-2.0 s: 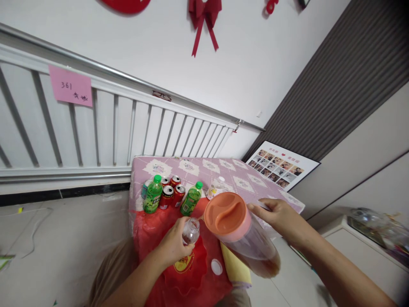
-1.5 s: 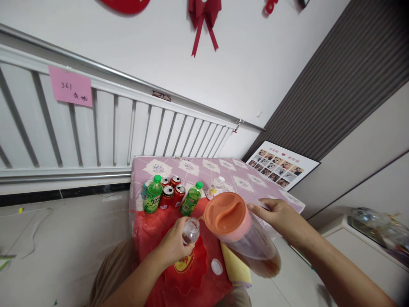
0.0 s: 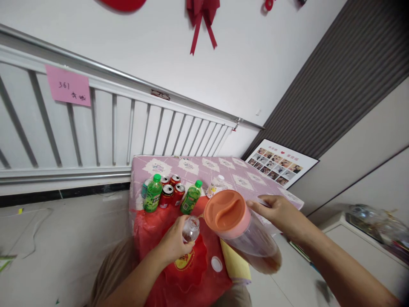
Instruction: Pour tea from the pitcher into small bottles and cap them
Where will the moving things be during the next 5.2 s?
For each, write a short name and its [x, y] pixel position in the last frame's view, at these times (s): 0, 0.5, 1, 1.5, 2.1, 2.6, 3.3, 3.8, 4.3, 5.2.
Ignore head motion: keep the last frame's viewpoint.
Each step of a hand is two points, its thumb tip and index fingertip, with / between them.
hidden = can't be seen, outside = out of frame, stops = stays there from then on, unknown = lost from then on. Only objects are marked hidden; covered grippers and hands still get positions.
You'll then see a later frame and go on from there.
clear pitcher with orange lid: [243, 233] [242, 233] [242, 233] [243, 234] [242, 233] [242, 233] [238, 234] [233, 236] [233, 230] [224, 217]
right hand: [246, 200]/[265, 213] [244, 200]/[265, 212] [245, 200]/[264, 212] [244, 201]/[265, 212] [243, 200]/[262, 212] [242, 200]/[262, 212] [240, 201]/[259, 213] [239, 208]/[255, 218] [246, 206]/[259, 219] unknown

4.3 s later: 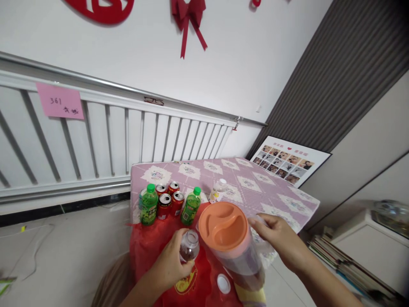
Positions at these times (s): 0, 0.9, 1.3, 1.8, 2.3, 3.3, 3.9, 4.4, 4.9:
clear pitcher with orange lid: [233, 248] [224, 229] [221, 223] stops
white bottle cap: [224, 284] [224, 284] [224, 284] [222, 286] [212, 270] [191, 235] [188, 238] stops

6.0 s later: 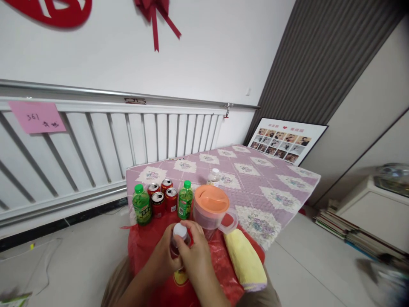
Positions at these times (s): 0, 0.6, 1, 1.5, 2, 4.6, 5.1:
small clear plastic bottle: [178, 244] [178, 245] [178, 245] [180, 247] [178, 249] [180, 246] [176, 252]
folded yellow towel: [245, 259] [245, 259] [245, 259] [245, 259] [238, 255] hidden [170, 227]
left hand: [184, 252]/[184, 228] [185, 253]/[184, 229] [184, 252]/[184, 227] [180, 252]/[178, 226] [177, 252]/[174, 227] [181, 255]/[178, 225] [179, 255]/[180, 233]
right hand: [180, 237]/[179, 223] [180, 240]/[178, 222] [178, 239]/[178, 222] [226, 249]/[222, 247] [242, 254]/[249, 244] unknown

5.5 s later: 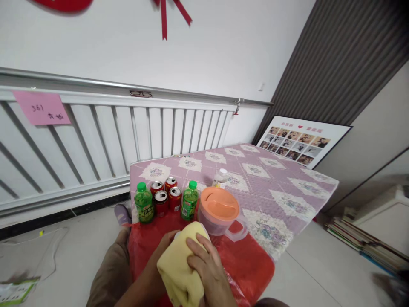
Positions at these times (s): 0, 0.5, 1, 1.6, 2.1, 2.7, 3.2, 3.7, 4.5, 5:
small clear plastic bottle: [178, 255] [179, 251] [172, 243] [178, 253] [172, 247] [175, 258] [174, 256] [176, 259] [176, 259] [170, 250]
folded yellow towel: [181, 266] [192, 286] [187, 262] [210, 276] [190, 260] [201, 275] [188, 281] [219, 256] [190, 290] [186, 270]
right hand: [192, 274]/[186, 261] [203, 301]/[194, 284] [193, 268]/[194, 252] [212, 283]/[211, 260] [193, 263]/[192, 244] [204, 278]/[203, 263] [195, 289]/[189, 275] [208, 261]/[208, 241] [199, 302]/[189, 281] [186, 273]/[187, 255]

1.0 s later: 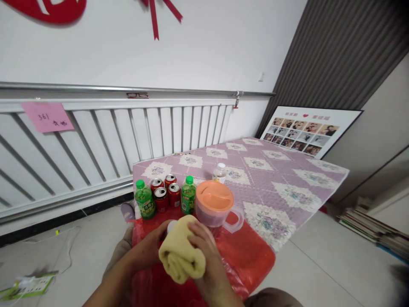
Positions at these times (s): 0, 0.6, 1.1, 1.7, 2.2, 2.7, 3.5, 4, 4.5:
small clear plastic bottle: [170, 235] [175, 244] [168, 238] [171, 247] [170, 246] [173, 248] [171, 247] [167, 240] [170, 249]
white bottle cap: [172, 226] [174, 229] [171, 227] [171, 230] [171, 231] [172, 231] [172, 233] [171, 231] [172, 235]
folded yellow towel: [182, 251] [205, 264] [186, 249] [196, 262] [185, 269] [212, 244] [187, 277] [183, 258] [180, 281]
left hand: [177, 254]/[181, 225] [172, 257]/[175, 214] [171, 237]/[177, 221] [170, 237]/[177, 222] [169, 238]/[179, 224] [172, 240]/[172, 222] [169, 242]/[179, 227] [172, 239]/[174, 226] [172, 242]/[180, 230]
right hand: [188, 256]/[188, 241] [208, 270]/[206, 249] [189, 253]/[187, 235] [199, 265]/[197, 251] [193, 276]/[186, 263] [202, 249]/[202, 231] [196, 289]/[186, 268] [183, 261]/[183, 244] [183, 301]/[180, 276]

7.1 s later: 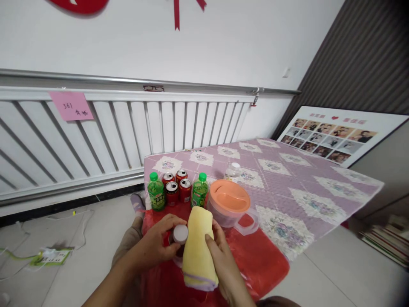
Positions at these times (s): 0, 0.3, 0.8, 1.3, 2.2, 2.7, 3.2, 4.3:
folded yellow towel: [200, 248] [198, 248] [202, 263] [196, 259] [197, 268] [200, 265] [203, 263] [197, 261]
left hand: [176, 243]/[188, 226] [176, 243]/[188, 225] [174, 243]/[187, 223] [177, 243]/[187, 223] [180, 240]/[179, 222] [176, 255]/[180, 218] [182, 255]/[177, 224] [187, 248]/[176, 225]
right hand: [205, 230]/[210, 215] [201, 236]/[213, 217] [200, 250]/[206, 226] [200, 248]/[211, 225] [200, 256]/[206, 234] [207, 253]/[214, 230] [209, 253]/[215, 232] [204, 251]/[210, 228]

